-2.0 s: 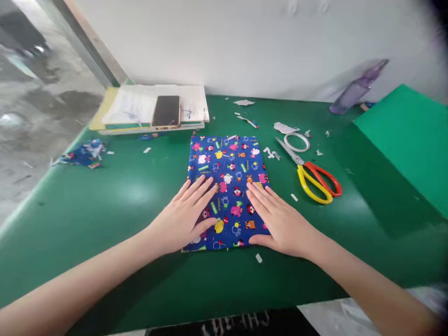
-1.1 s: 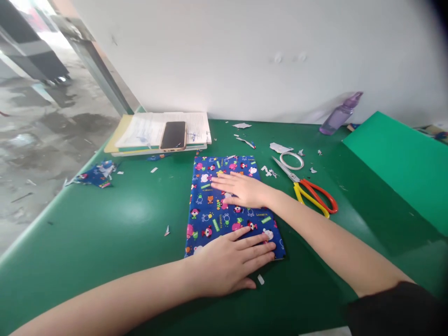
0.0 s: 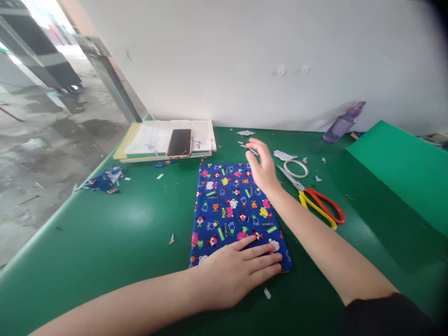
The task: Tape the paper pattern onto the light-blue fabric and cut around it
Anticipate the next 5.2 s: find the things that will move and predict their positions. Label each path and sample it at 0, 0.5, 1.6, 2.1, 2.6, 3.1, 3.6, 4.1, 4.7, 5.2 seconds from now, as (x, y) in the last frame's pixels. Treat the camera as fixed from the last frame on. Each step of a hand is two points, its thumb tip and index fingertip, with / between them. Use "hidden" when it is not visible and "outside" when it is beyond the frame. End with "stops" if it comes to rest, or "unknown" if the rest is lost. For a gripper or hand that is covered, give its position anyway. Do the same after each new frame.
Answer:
dark-blue cartoon fabric-covered book: (236, 216) (236, 216) (239, 211) (240, 208) (262, 163) stops
left hand: (258, 283)/(284, 268) (261, 285)/(284, 269) (235, 239)/(239, 232) (214, 212)/(204, 211) (221, 209)/(220, 193) (262, 323)/(286, 304) (221, 286)/(240, 245) (152, 201)/(153, 180) (175, 171)/(171, 164) (189, 157)/(191, 159)
right hand: (247, 150)/(242, 145) (247, 161)/(242, 159) (236, 287)/(225, 241) (238, 268)/(226, 230) (272, 191)/(262, 183) (264, 199)/(258, 191) (265, 198)/(260, 192) (262, 200)/(255, 194) (250, 205)/(241, 201) (212, 149)/(217, 147)

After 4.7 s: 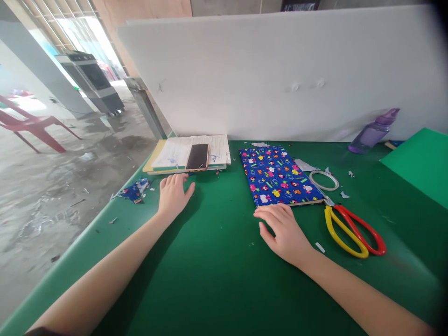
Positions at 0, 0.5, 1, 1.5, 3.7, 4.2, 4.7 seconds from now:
printed paper booklet: (186, 152) (186, 152) (183, 152) (207, 142) (83, 166) (168, 205) (244, 239)
left hand: (193, 183)/(189, 177) (206, 171)/(207, 172) (199, 167)/(203, 168) (194, 166)/(200, 168) (123, 249)/(115, 236) unknown
right hand: (264, 222)/(254, 217) (227, 163)/(232, 161) (225, 158)/(225, 159) (241, 136)/(240, 144) (290, 220)/(283, 224) (280, 245)/(261, 231) (280, 225)/(277, 224)

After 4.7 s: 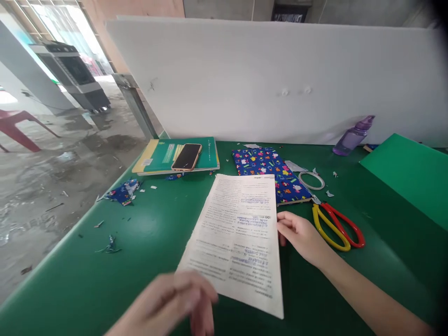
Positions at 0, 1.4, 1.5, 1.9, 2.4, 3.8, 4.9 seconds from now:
printed paper booklet: (238, 238) (232, 241) (232, 241) (232, 241) (232, 241) (242, 236) (210, 271)
smartphone: (187, 157) (192, 173) (192, 173) (184, 166) (179, 156) (182, 157) (182, 157)
right hand: (272, 223)/(269, 222) (206, 163)/(203, 165) (206, 162)/(204, 165) (206, 162)/(200, 164) (209, 184)/(208, 186) (282, 232)/(279, 226) (275, 223)/(271, 208)

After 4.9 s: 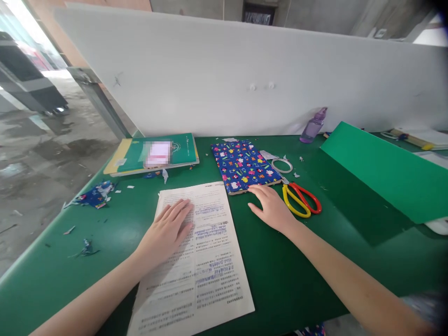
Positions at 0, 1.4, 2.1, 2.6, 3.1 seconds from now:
dark-blue cartoon fabric-covered book: (244, 165) (243, 159) (242, 155) (240, 150) (241, 150)
right hand: (250, 203)/(246, 192) (230, 185)/(231, 174) (254, 172)/(250, 166) (248, 165)/(242, 163) (247, 216)/(238, 206)

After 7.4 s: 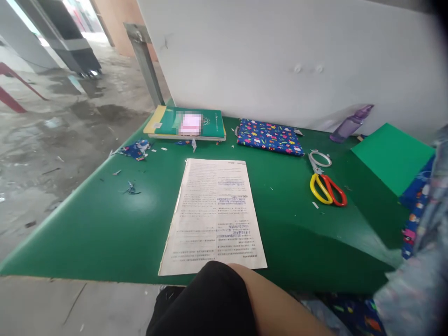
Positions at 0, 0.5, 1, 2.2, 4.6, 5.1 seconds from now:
printed paper booklet: (214, 213) (214, 213) (214, 213) (208, 203) (278, 146) (279, 145)
large light-blue printed fabric: hidden (366, 228) hidden (332, 223) (325, 236) (326, 237)

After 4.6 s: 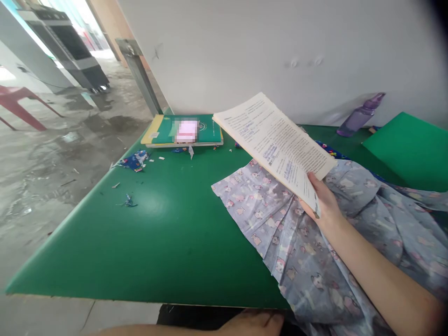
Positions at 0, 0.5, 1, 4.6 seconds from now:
printed paper booklet: (277, 147) (277, 147) (273, 149) (263, 243)
large light-blue printed fabric: (333, 245) (331, 248) (329, 253) (290, 253)

